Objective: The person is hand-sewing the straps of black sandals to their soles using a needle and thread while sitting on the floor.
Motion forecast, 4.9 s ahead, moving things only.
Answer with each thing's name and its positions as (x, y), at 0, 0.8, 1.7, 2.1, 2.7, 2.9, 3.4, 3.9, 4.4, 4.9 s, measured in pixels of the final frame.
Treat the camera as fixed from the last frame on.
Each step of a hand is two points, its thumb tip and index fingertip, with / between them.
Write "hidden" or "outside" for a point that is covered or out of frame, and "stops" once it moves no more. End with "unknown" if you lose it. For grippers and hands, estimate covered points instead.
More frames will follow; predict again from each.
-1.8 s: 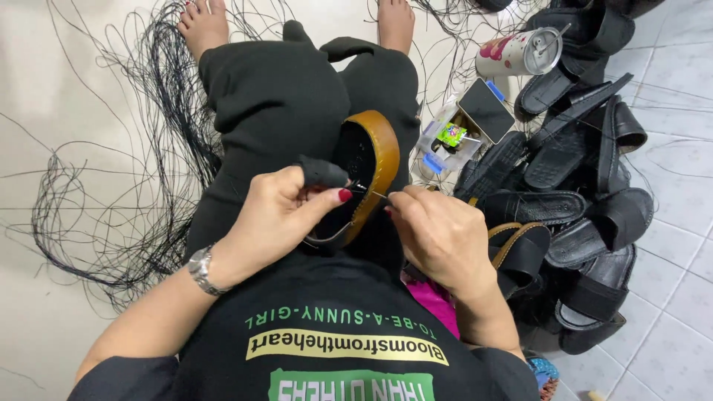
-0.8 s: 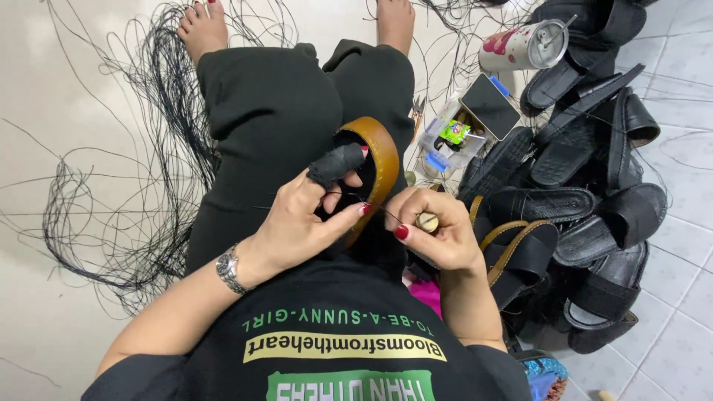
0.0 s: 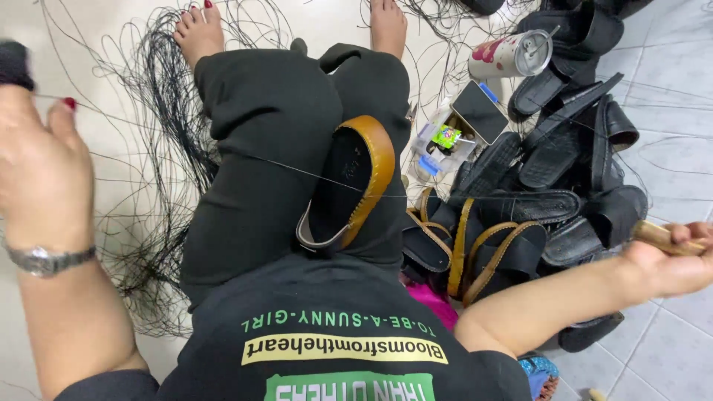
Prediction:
wooden-handled sewing awl: (663, 237) (412, 194) (403, 263) (411, 208) (400, 205) (389, 204) (392, 200) (388, 205) (386, 202) (457, 237)
black sewing thread strand: (317, 176) (360, 192) (303, 193) (314, 183) (325, 195) (325, 195) (317, 179) (351, 197) (340, 192) (383, 221)
left hand: (50, 105)/(25, 87) (336, 190)/(323, 204) (169, 174)/(192, 151) (119, 76)/(67, 42) (376, 168)/(341, 136) (378, 168)/(344, 136) (114, 183)/(88, 166) (322, 240)/(328, 233) (310, 224)/(325, 220) (341, 227)/(350, 215)
right hand: outside (369, 178)/(391, 156) (405, 283)/(378, 264) (404, 214)/(383, 186) (399, 231)/(381, 193) (399, 236)/(383, 204) (394, 219)/(392, 193) (391, 214)/(384, 195) (386, 211)/(385, 198) (454, 271)/(440, 219)

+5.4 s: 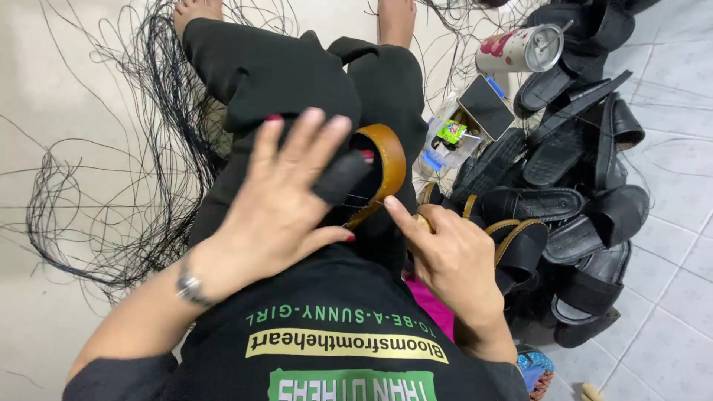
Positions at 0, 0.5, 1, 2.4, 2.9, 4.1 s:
wooden-handled sewing awl: (419, 221) (410, 215) (388, 206) (390, 207) (432, 245) (689, 274)
black sewing thread strand: (356, 202) (351, 199) (345, 197) (351, 192) (390, 216) (316, 177)
left hand: (343, 229)/(339, 179) (360, 202)/(370, 163) (335, 241)/(351, 232) (339, 210)/(341, 198) (360, 210)/(347, 219) unknown
right hand: (408, 231)/(390, 196) (406, 233)/(390, 194) (392, 214)/(388, 197) (385, 211)/(386, 196) (412, 249)/(406, 216) (690, 244)/(711, 247)

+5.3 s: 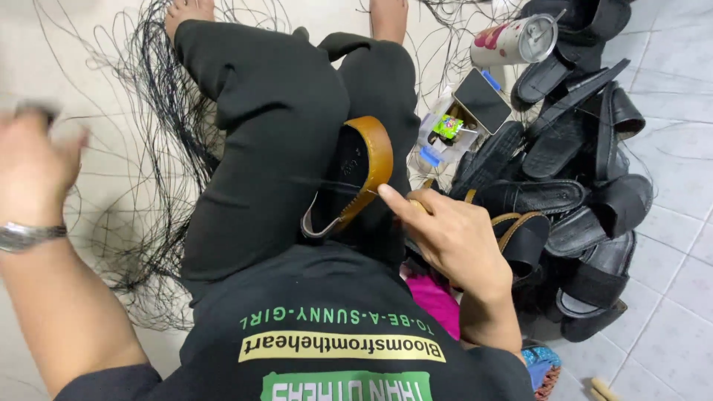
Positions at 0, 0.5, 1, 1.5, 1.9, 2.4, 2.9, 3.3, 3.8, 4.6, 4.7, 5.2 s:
black sandal with tan sole: (351, 178) (364, 175) (360, 178) (355, 176) (362, 179) (357, 179) (352, 178) (352, 178) (352, 178) (359, 144) (360, 154) (364, 154)
wooden-handled sewing awl: (413, 205) (417, 215) (393, 202) (381, 196) (420, 225) (421, 234) (393, 245) (632, 227) (408, 215) (372, 185) (390, 209) (416, 212)
black sewing thread strand: (317, 184) (353, 187) (347, 190) (340, 195) (368, 206) (375, 214) (338, 224) (308, 169) (363, 193) (336, 173) (333, 172) (324, 165)
left hand: (69, 112)/(48, 131) (355, 200)/(339, 164) (356, 201)/(352, 148) (327, 242)/(342, 236) (345, 220)/(350, 215) (362, 206)/(348, 203) (327, 243)/(321, 236) (34, 88)/(30, 99) (348, 182)/(303, 204) (332, 184)/(322, 204) (335, 194)/(319, 215) (71, 127)/(55, 133)
right hand: (404, 222)/(385, 187) (418, 235)/(394, 178) (398, 226)/(375, 188) (390, 212)/(382, 191) (430, 234)/(399, 209) (389, 245)/(391, 242) (366, 229)/(352, 214) (696, 216)/(708, 211) (372, 202)/(376, 214) (349, 165)/(404, 115) (359, 190)/(397, 151) (413, 221)/(402, 191)

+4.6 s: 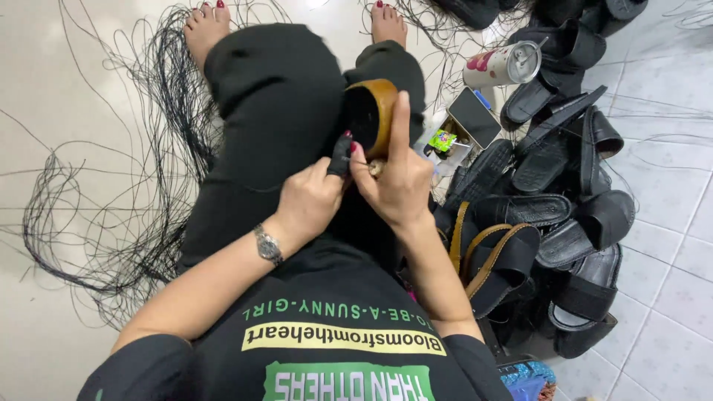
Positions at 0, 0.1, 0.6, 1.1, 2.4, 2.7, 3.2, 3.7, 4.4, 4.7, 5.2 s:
black sandal with tan sole: (365, 131) (366, 140) (369, 142) (369, 142) (369, 142) (369, 142) (368, 139) (372, 134) (379, 141) (374, 134) (374, 134)
wooden-handled sewing awl: (377, 168) (392, 192) (417, 198) (415, 188) (393, 173) (390, 177) (425, 224) (436, 212) (446, 203) (408, 220) (462, 198)
black sewing thread strand: (338, 174) (336, 173) (326, 170) (352, 172) (359, 169) (365, 175) (390, 188) (383, 181) (392, 195) (358, 173) (359, 165)
left hand: (337, 176)/(327, 195) (340, 182)/(324, 202) (88, 120)/(73, 125) (350, 183)/(350, 103) (351, 186)/(327, 195) (349, 181)/(357, 166) (355, 175)/(342, 180) (372, 166)/(343, 175) (366, 183)/(359, 173) (318, 176)/(302, 185) (317, 163)/(320, 145)
right hand: (355, 150)/(408, 101) (364, 176)/(401, 136) (414, 208)/(404, 175) (408, 196)/(390, 165) (396, 197)/(390, 171) (390, 187)/(385, 167) (414, 227)/(408, 193) (388, 211)/(393, 204) (414, 199)/(413, 200) (397, 185)/(393, 181) (448, 179)/(458, 150)

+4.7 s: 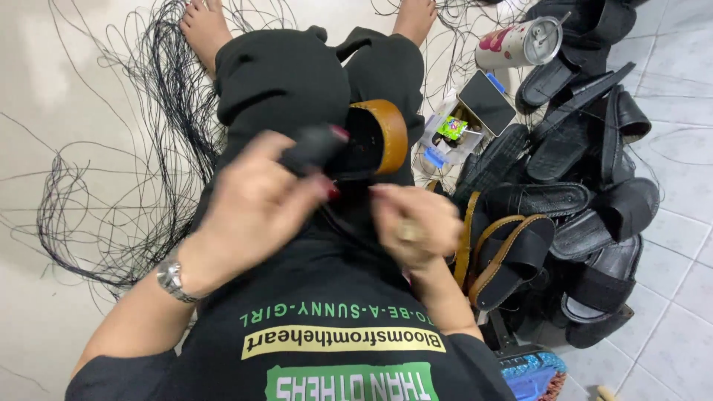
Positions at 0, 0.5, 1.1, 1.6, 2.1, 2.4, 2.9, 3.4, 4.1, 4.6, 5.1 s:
wooden-handled sewing awl: (409, 233) (469, 205) (415, 210) (427, 200) (424, 200) (421, 200) (397, 201) (389, 202) (399, 189) (422, 220) (434, 231)
black sewing thread strand: (354, 184) (356, 173) (366, 184) (325, 173) (320, 170) (360, 172) (334, 177) (315, 181) (360, 182) (381, 194) (386, 200)
left hand: (311, 190)/(295, 199) (310, 175)/(313, 155) (356, 165)/(315, 186) (94, 107)/(53, 96) (274, 115)/(197, 43) (357, 180)/(360, 124) (351, 168)/(347, 137) (72, 185)/(70, 168) (338, 225)/(353, 213) (352, 212)/(367, 196) (367, 188)/(369, 167)
right hand: (397, 195)/(393, 192) (454, 183)/(465, 154) (380, 198)/(381, 202) (419, 210)/(401, 176) (427, 214)/(400, 165) (420, 219)/(398, 165) (393, 210)/(379, 172) (390, 214)/(390, 193) (403, 201)/(401, 184) (428, 235)/(408, 202) (392, 234)/(398, 231)

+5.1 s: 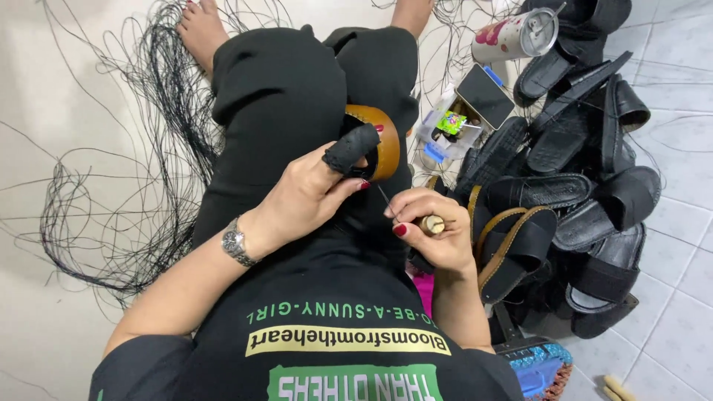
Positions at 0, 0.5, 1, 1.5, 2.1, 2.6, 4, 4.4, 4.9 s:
black sandal with tan sole: (369, 147) (362, 145) (362, 145) (362, 145) (362, 145) (362, 145) (371, 152) (401, 160) (401, 160)
wooden-handled sewing awl: (433, 224) (401, 233) (624, 241) (396, 207) (382, 284) (423, 198) (399, 200) (400, 213) (429, 219)
black sewing thread strand: (383, 194) (346, 195) (313, 158) (358, 181) (358, 225) hidden hidden hidden hidden
left hand: (363, 182)/(363, 161) (327, 218)/(322, 208) (55, 90)/(56, 102) (346, 164)/(306, 181) (357, 195)/(326, 203) unknown
right hand: (390, 229)/(397, 225) (373, 220)/(361, 204) (671, 226)/(703, 227) (361, 188)/(361, 197) (360, 265)/(353, 262) (413, 209)/(390, 176) (392, 212)/(378, 180) (397, 221)/(398, 194) (431, 217)/(457, 184)

